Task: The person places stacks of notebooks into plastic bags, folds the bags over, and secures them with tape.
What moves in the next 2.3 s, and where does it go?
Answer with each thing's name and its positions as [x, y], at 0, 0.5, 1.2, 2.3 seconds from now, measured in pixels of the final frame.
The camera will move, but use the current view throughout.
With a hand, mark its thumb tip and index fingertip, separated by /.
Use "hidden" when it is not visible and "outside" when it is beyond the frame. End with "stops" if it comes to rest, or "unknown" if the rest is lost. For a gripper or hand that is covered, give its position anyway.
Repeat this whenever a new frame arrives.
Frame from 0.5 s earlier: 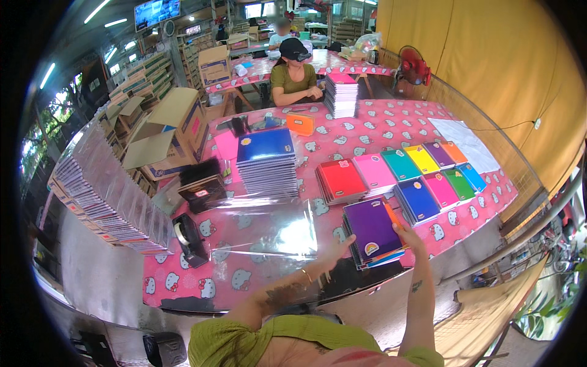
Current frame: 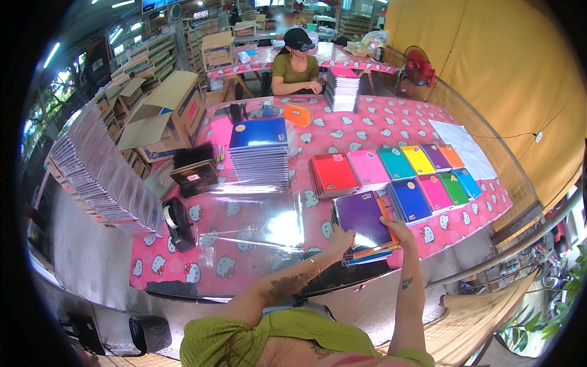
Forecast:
stack of spiral notebooks with purple top cover: [364, 221] [358, 224] [349, 227] [249, 255]
left hand: [352, 233]/[340, 229] [351, 227]/[343, 222] [324, 254]/[326, 231] [245, 268]/[231, 239]
right hand: [381, 219]/[380, 224] [377, 222]/[374, 222] [376, 231]/[363, 220] [252, 270]/[273, 239]

